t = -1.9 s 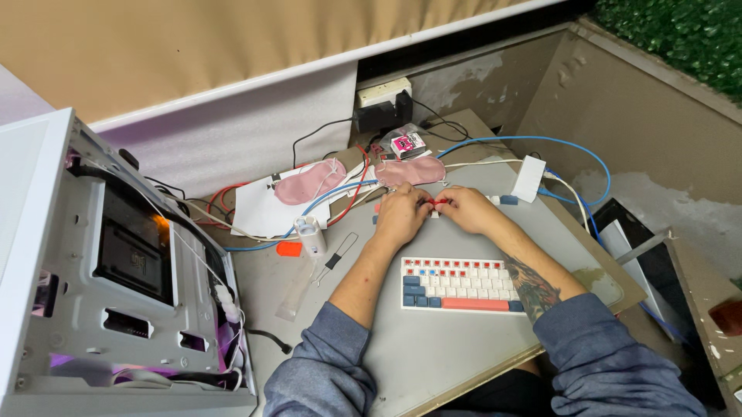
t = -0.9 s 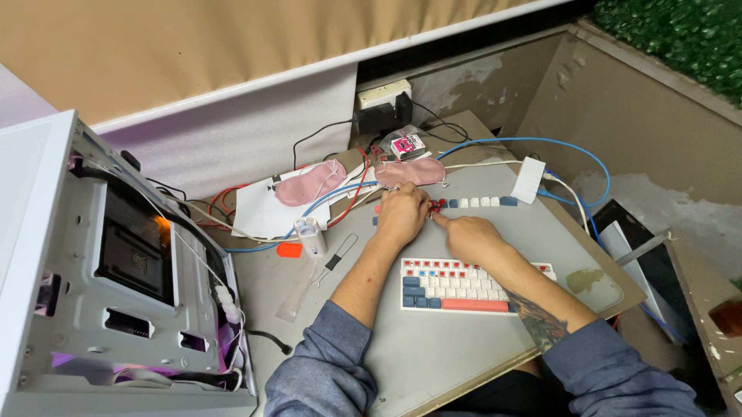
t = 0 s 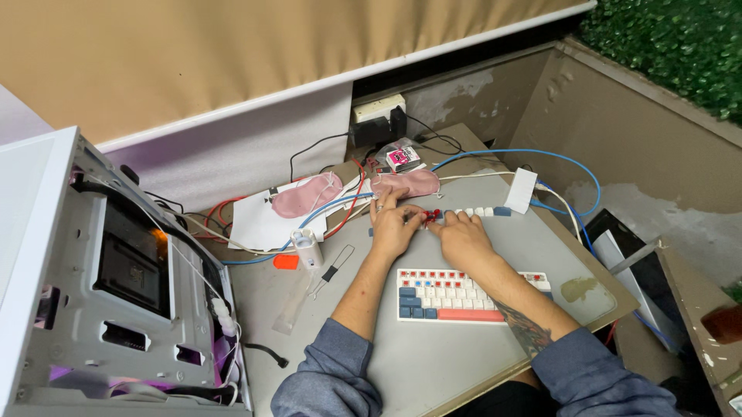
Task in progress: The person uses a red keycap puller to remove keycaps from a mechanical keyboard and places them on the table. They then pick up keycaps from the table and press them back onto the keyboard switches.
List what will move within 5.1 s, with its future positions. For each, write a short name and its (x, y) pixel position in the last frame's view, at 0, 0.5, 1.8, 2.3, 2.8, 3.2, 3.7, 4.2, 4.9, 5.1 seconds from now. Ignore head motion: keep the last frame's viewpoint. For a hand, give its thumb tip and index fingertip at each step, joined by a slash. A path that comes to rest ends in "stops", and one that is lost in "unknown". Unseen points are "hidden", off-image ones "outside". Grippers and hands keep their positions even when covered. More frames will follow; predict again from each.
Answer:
red keycap puller: (430, 215) (432, 215) (432, 218) (432, 221) (430, 222) (431, 223) (435, 220) (433, 217) (384, 226) (382, 226)
left hand: (424, 218)/(422, 213) (426, 216)/(424, 212) (425, 218)/(423, 217) (424, 220)/(423, 218) (425, 223)/(423, 220) (426, 223)/(425, 221) (430, 219)/(432, 220) (427, 219)/(430, 214) (378, 229)/(380, 227) (377, 230)/(379, 228)
right hand: (448, 239)/(431, 227) (447, 238)/(431, 224) (448, 242)/(429, 228) (446, 244)/(429, 229) (445, 247)/(430, 227) (444, 250)/(430, 226) (447, 248)/(431, 228) (448, 249)/(432, 228) (429, 230)/(429, 223) (429, 230)/(429, 222)

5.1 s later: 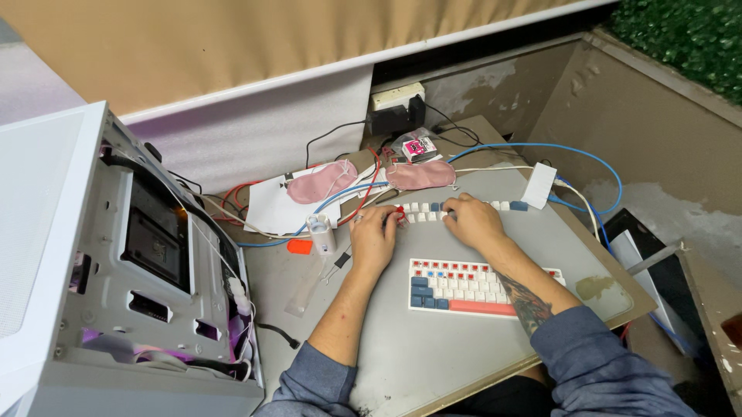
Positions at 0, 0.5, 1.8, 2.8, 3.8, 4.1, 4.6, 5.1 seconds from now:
red keycap puller: (399, 212) (454, 234) (492, 280) (533, 265) (497, 279) (491, 275) (485, 281) (479, 276)
left hand: (394, 216)/(396, 213) (444, 235)/(443, 231) (485, 274)/(490, 269) (468, 320)/(476, 250) (438, 319)/(426, 242) (439, 324)/(434, 253) stops
right hand: (446, 218)/(446, 210) (473, 257)/(478, 241) (506, 292)/(492, 298) (535, 281)/(533, 281) (498, 283)/(508, 281) (493, 279)/(502, 278) (487, 287)/(490, 282) (485, 283)/(488, 276)

